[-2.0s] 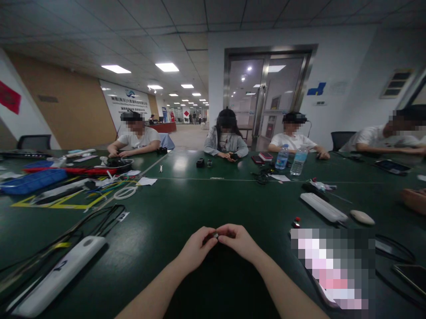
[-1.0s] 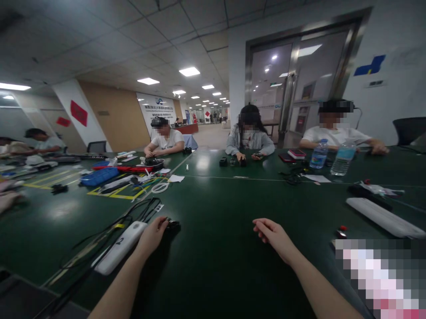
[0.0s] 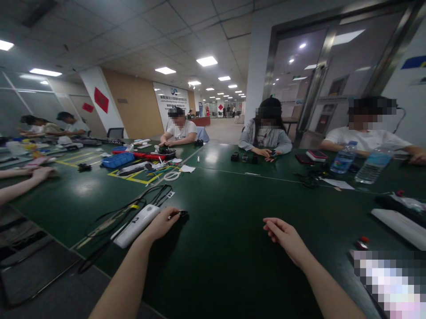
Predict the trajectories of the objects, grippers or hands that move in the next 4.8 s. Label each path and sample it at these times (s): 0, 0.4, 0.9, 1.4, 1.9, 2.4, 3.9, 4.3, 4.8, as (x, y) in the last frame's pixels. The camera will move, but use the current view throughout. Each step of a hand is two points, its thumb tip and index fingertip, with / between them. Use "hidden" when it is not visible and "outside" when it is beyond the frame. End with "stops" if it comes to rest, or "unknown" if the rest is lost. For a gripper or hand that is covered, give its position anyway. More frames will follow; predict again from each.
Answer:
small black plastic holder: (182, 215) (183, 214) (185, 213) (182, 213) (184, 212) (183, 213) (259, 240) (255, 239) (254, 239)
left hand: (181, 216)/(181, 214) (180, 215)/(182, 213) (181, 216)/(183, 213) (178, 219)/(183, 209) (178, 216)/(181, 210) (175, 216)/(180, 208) (248, 243)/(255, 232) (249, 243)/(255, 229) (249, 243)/(255, 225)
right hand: (268, 222)/(263, 221) (269, 223)/(263, 221) (268, 223)/(262, 221) (269, 223)/(263, 222) (268, 223)/(262, 222) (269, 224)/(263, 223) (260, 246)/(254, 237) (259, 244)/(255, 238) (260, 243)/(256, 238)

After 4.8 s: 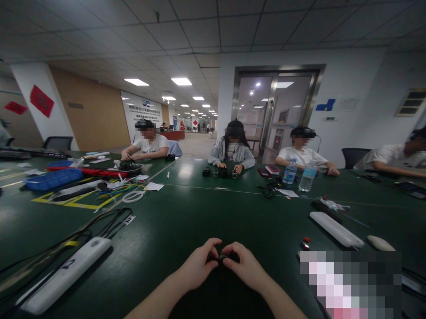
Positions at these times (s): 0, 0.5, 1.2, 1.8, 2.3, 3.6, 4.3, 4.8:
small black plastic holder: (220, 258) (219, 258) (222, 254) (221, 255) (221, 255) (221, 251) (155, 234) (145, 238)
small silver metal piece: (223, 257) (222, 255) (232, 239) (241, 234) (240, 232) (221, 247) hidden hidden
left hand: (216, 264)/(222, 243) (215, 262)/(221, 239) (215, 263)/(220, 240) (214, 261)/(220, 244) (216, 261)/(221, 244) (222, 251)/(225, 249) (152, 231)/(152, 233) (141, 236)/(141, 235)
right hand: (225, 261)/(222, 256) (225, 260)/(222, 255) (235, 239)/(233, 236) (245, 234)/(241, 228) (244, 235)/(241, 228) (225, 253)/(221, 242) (231, 247)/(228, 240) (231, 247)/(228, 241)

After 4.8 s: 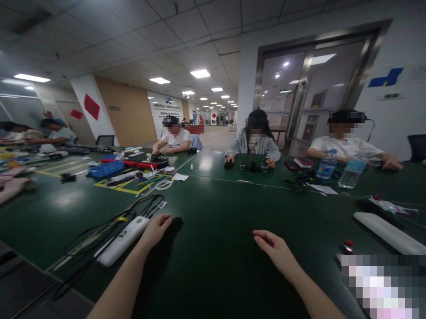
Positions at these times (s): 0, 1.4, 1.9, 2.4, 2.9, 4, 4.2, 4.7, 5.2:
left hand: (173, 219)/(173, 218) (173, 222)/(173, 222) (173, 223)/(173, 222) (174, 222)/(174, 221) (174, 228)/(176, 225) (176, 224)/(177, 221) stops

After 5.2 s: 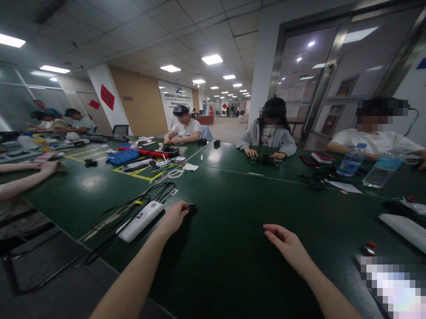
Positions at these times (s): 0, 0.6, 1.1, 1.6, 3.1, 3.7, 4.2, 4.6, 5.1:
small black plastic holder: (192, 208) (192, 208) (192, 207) (192, 208) (193, 208) (190, 207) (187, 207) (185, 207) (231, 222)
left hand: (187, 211)/(188, 209) (188, 211)/(189, 209) (188, 210)/(188, 208) (188, 210)/(189, 208) (187, 210)/(189, 207) (187, 212)/(190, 206) (184, 211)/(183, 202) (182, 209)/(181, 203) (228, 229)/(232, 221)

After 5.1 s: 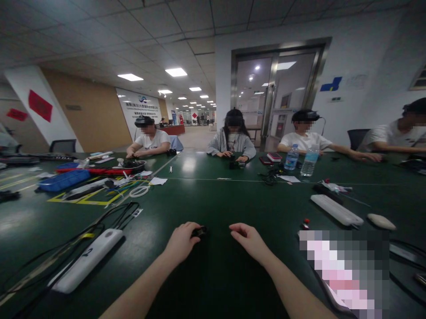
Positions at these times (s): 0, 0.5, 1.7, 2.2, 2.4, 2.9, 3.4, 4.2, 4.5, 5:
small black plastic holder: (200, 231) (224, 238) (223, 238) (223, 238) (222, 238) (222, 238) (223, 238) (153, 229) (157, 229) (160, 227)
small silver metal piece: hidden (226, 238) (229, 233) (242, 219) (242, 219) (231, 229) (226, 233) hidden hidden hidden
left hand: (198, 238)/(202, 229) (221, 247)/(220, 234) (222, 247)/(223, 234) (221, 247)/(222, 234) (221, 245)/(222, 233) (221, 248)/(225, 237) (223, 251)/(227, 243) (152, 235)/(151, 232) (152, 227)/(154, 231) (156, 227)/(154, 223)
right hand: (233, 234)/(229, 228) (237, 235)/(231, 226) (231, 238)/(229, 233) (244, 221)/(242, 218) (244, 221)/(242, 217) (232, 232)/(231, 228) (230, 237)/(226, 234) (232, 234)/(230, 228) stops

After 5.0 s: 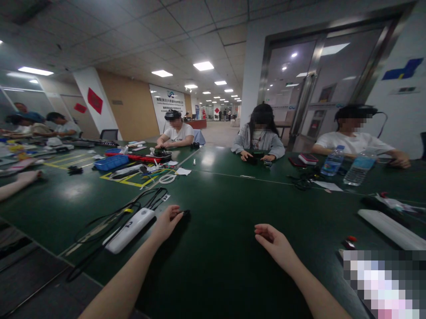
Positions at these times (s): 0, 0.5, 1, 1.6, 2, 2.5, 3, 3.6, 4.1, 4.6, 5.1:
left hand: (182, 214)/(180, 209) (184, 215)/(183, 213) (184, 218)/(186, 216) (186, 220)/(189, 217) (184, 218)/(186, 217) (184, 220)/(185, 217) (185, 221)/(187, 217) (183, 221)/(186, 214) (180, 218)/(184, 212) stops

